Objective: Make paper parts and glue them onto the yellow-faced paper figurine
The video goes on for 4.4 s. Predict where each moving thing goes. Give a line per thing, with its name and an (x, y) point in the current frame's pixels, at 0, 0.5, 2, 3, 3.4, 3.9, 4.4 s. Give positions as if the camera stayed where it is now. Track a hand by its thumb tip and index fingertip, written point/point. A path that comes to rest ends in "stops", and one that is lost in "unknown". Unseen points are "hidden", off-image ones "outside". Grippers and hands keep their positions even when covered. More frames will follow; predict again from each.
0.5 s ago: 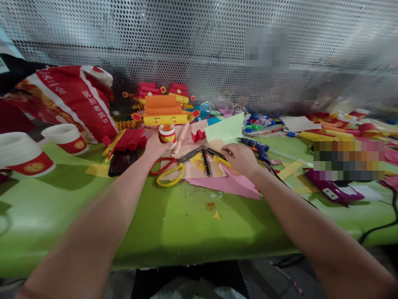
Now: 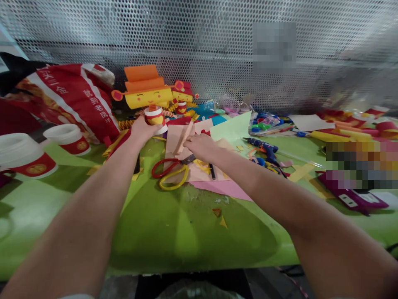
yellow-faced paper figurine with orange hat and cup body: (148, 98) (137, 94) (149, 109) stops
long peach paper strip: hidden (158, 131) (203, 138) (217, 131) (238, 141) (257, 131) (251, 133)
left hand: (162, 127)/(153, 119) (154, 122)/(141, 117) (150, 134)/(148, 131) (190, 149)/(190, 160) (200, 164)/(197, 169) (185, 152)/(179, 150) (182, 154)/(176, 156)
right hand: (190, 147)/(185, 148) (166, 143)/(161, 144) (203, 163)/(193, 161) (204, 165)/(195, 166) (212, 144)/(209, 155) (219, 151)/(218, 146) (211, 153)/(214, 149)

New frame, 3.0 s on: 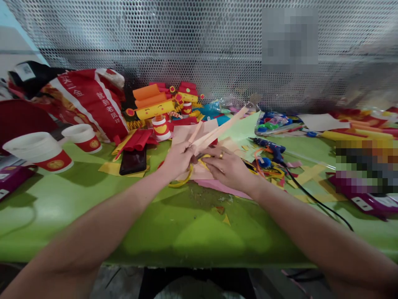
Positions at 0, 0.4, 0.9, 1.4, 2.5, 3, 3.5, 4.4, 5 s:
long peach paper strip: (221, 130) (242, 139) (261, 130) (255, 132) (254, 127) (262, 131) (258, 136) (256, 132) (257, 130)
long peach paper strip: (194, 135) (194, 135) (194, 135) (195, 137) (223, 120) (213, 118) (205, 116) (196, 117) (189, 118)
left hand: (195, 148)/(195, 158) (204, 162)/(202, 167) (190, 151)/(184, 148) (187, 153)/(181, 154) (211, 166)/(204, 166) (205, 156)/(201, 158) (207, 153)/(203, 153) (209, 157)/(211, 152) (206, 157)/(206, 160)
right hand: (208, 163)/(199, 164) (215, 142)/(213, 153) (223, 150)/(221, 144) (215, 151)/(218, 147) (208, 154)/(212, 155) (213, 146)/(217, 148) (209, 153)/(215, 151) (208, 156)/(210, 157) (206, 160)/(209, 159)

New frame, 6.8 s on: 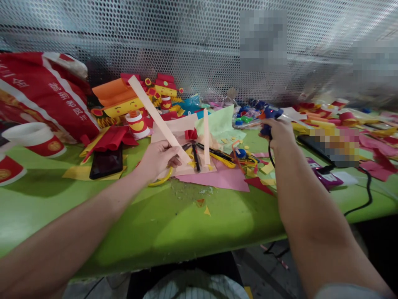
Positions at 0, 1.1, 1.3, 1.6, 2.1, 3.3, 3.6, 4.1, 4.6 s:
blue hot glue gun: (270, 117) (211, 148) (211, 149) (210, 152) stops
left hand: (183, 150)/(181, 153) (176, 155)/(177, 158) stops
right hand: (259, 117)/(265, 121) (212, 159)/(219, 163) (213, 160)/(219, 163) (210, 162)/(215, 166) (210, 163)/(217, 167) (207, 164)/(210, 165) stops

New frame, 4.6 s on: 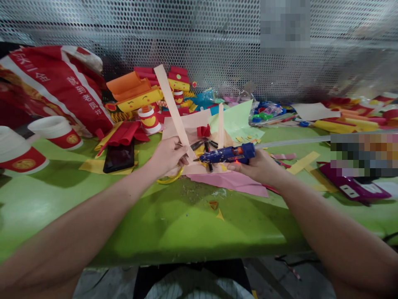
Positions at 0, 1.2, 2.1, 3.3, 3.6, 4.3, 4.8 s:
long peach paper strip: (221, 130) (221, 130) (228, 134) (255, 129) (264, 138) (246, 137) (249, 136)
long peach paper strip: (174, 113) (171, 112) (181, 110) (174, 118) (172, 116) (174, 117) (176, 122)
blue hot glue gun: (229, 154) hidden (271, 137) stops
left hand: (187, 150)/(190, 150) (189, 149)/(191, 151) (196, 146)/(197, 149) (198, 151)/(198, 153) (196, 152)/(198, 152) (198, 153)/(199, 154) (199, 154)/(200, 155)

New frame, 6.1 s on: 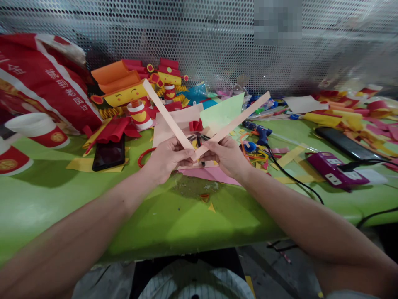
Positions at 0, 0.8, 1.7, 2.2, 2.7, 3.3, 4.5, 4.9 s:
long peach paper strip: (232, 125) (231, 130) (233, 130) (230, 129) (232, 123) (226, 126) (223, 127) (227, 124)
long peach paper strip: (169, 119) (171, 116) (172, 112) (172, 111) (221, 115) (261, 179) (249, 197) (229, 186)
left hand: (196, 154)/(192, 150) (198, 153)/(193, 149) (197, 157)/(196, 148) (187, 145)/(193, 154) (197, 154)/(197, 164) (201, 159)/(196, 166) (201, 161)/(201, 167) (197, 155)/(199, 164)
right hand: (201, 142)/(202, 147) (193, 154)/(196, 159) (193, 156)/(196, 159) (194, 157)/(196, 159) (194, 162)/(197, 164) (189, 161)/(192, 163) (196, 162)/(198, 164) (194, 158)/(198, 160)

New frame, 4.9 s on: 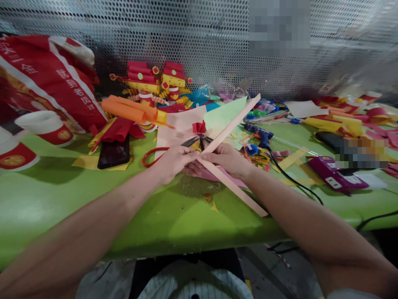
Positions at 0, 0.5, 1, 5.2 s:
long peach paper strip: (231, 125) (242, 125) (252, 124) (245, 126)
left hand: (201, 156)/(203, 164) (198, 158)/(201, 162) (167, 136)/(173, 135) unknown
right hand: (198, 157)/(202, 160) (198, 156)/(199, 160) (204, 147)/(207, 150) (204, 146)/(204, 149)

